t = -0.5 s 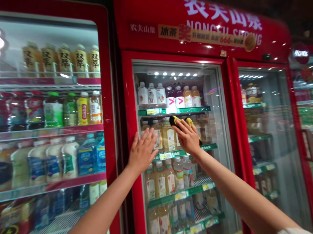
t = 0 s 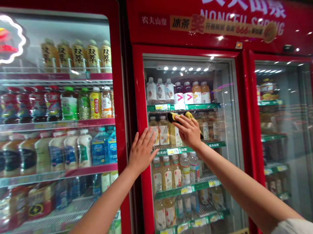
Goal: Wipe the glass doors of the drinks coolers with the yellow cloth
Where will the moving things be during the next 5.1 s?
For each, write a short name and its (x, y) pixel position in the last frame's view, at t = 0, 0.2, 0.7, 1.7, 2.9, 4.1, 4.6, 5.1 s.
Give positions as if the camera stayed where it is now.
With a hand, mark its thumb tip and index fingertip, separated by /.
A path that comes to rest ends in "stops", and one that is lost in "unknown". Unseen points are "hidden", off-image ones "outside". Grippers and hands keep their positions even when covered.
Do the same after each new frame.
yellow and black cloth: (184, 123) (173, 119) (165, 123) (158, 125) (150, 131) (155, 135) (162, 136) (177, 137)
left hand: (158, 148)/(157, 131) (156, 148)/(155, 131) (154, 152)/(150, 134) (149, 148)/(146, 132) (163, 137)/(151, 122) (166, 142)/(157, 129) (174, 141)/(166, 129) (185, 147)/(184, 131)
right hand: (178, 128)/(171, 124) (166, 125)/(159, 121) (156, 130)/(148, 124) (150, 129)/(145, 115) (181, 142)/(174, 138) (197, 152)/(190, 145) (211, 153)/(204, 145) (216, 152)/(209, 143)

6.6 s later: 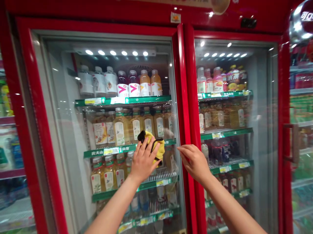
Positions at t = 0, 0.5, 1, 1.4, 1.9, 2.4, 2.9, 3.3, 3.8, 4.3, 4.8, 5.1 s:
yellow and black cloth: (152, 146) (169, 133) (171, 119) (170, 100) (173, 145) (180, 110) (184, 158) (180, 137) (160, 120) (151, 125) (143, 137) (145, 139)
left hand: (162, 158)/(161, 143) (176, 145)/(177, 130) (179, 128)/(180, 116) (179, 111)/(179, 98) (176, 154)/(178, 144) (185, 116)/(185, 105) (185, 164)/(191, 156) (185, 146)/(186, 134) (170, 130)/(167, 117) (165, 135)/(159, 121) (155, 145)/(151, 131) (152, 149)/(150, 134)
right hand: (181, 153)/(176, 150) (187, 148)/(181, 145) (191, 146)/(184, 141) (193, 138)/(184, 132) (200, 148)/(193, 142) (201, 147)/(193, 140) (205, 156)/(197, 150) (201, 157)/(193, 151) (196, 153)/(189, 147) (189, 150)/(182, 144) (181, 153)/(174, 147) (168, 151)/(160, 144)

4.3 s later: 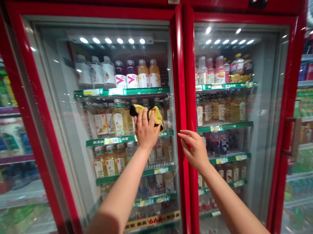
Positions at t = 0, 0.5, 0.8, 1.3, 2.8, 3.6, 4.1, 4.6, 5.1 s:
yellow and black cloth: (147, 116) (140, 128) (141, 130) (122, 129) (70, 134) (54, 142) (61, 178) (58, 182) (76, 164)
left hand: (160, 126)/(155, 113) (152, 136)/(147, 122) (148, 140)/(146, 125) (132, 139)/(128, 124) (88, 144)/(75, 128) (71, 149)/(58, 135) (74, 179)/(63, 168) (73, 180)/(60, 171) (93, 170)/(84, 157)
right hand: (182, 141)/(176, 135) (175, 144)/(168, 137) (162, 141)/(155, 134) (150, 146)/(141, 136) (99, 160)/(89, 149) (75, 167)/(68, 158) (77, 179)/(70, 172) (83, 181)/(72, 176) (113, 167)/(104, 161)

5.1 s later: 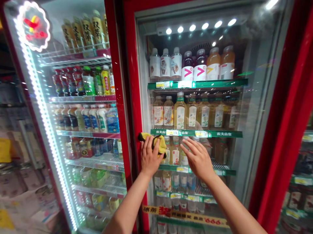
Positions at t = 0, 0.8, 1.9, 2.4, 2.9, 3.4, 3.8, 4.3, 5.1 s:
yellow and black cloth: (153, 144) (189, 133) (228, 144) (241, 149) (246, 146) (245, 160) (264, 138) (248, 170) (231, 141)
left hand: (163, 151)/(161, 139) (196, 146)/(198, 132) (228, 157)/(243, 145) (243, 162)/(257, 149) (248, 158)/(262, 151) (247, 173)/(259, 164) (265, 149)/(280, 134) (243, 177)/(262, 172) (241, 153)/(245, 139)
right hand: (189, 152)/(179, 146) (218, 148)/(209, 140) (264, 157)/(250, 147) (287, 168)/(272, 155) (295, 178)/(278, 165) (304, 182)/(285, 168) (308, 180)/(290, 166) (307, 187)/(292, 171) (280, 171)/(268, 155)

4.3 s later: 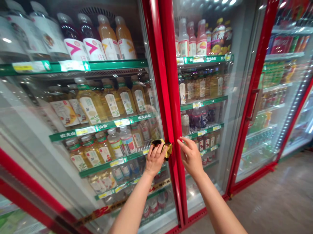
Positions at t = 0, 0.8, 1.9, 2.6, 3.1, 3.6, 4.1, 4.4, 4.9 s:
yellow and black cloth: (162, 148) (142, 129) (120, 153) (91, 150) (59, 159) (44, 173) (42, 189) (41, 179) (28, 176)
left hand: (161, 155)/(168, 147) (154, 137)/(150, 125) (129, 159)/(121, 147) (104, 160)/(90, 147) (78, 166)/(57, 154) (65, 178)/(37, 169) (62, 189)/(36, 182) (60, 183)/(33, 175) (48, 178)/(18, 171)
right hand: (183, 148)/(176, 141) (170, 144)/(162, 134) (145, 155)/(132, 143) (123, 161)/(106, 151) (111, 170)/(90, 160) (94, 181)/(70, 171) (84, 189)/(59, 180) (82, 189)/(59, 180) (83, 192)/(60, 184)

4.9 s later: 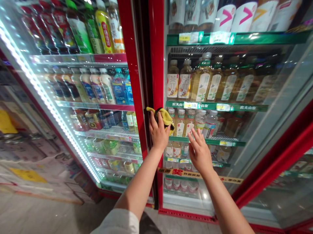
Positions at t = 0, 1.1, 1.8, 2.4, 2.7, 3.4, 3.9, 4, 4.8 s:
yellow and black cloth: (161, 118) (183, 131) (207, 144) (215, 148) (230, 134) (249, 150) (255, 146) (254, 135) (263, 148)
left hand: (168, 125)/(159, 113) (190, 139)/(187, 126) (208, 154)/(218, 144) (215, 156)/(224, 146) (230, 145)/(238, 132) (247, 153)/(259, 149) (251, 152)/(264, 148) (254, 145)/(265, 135) (260, 153)/(273, 147)
right hand: (193, 146)/(188, 132) (214, 151)/(207, 140) (237, 153)/(230, 141) (255, 154)/(247, 141) (262, 155)/(254, 142) (283, 160)/(275, 146) (298, 164)/(290, 150) (303, 165)/(296, 150) (312, 171)/(302, 157)

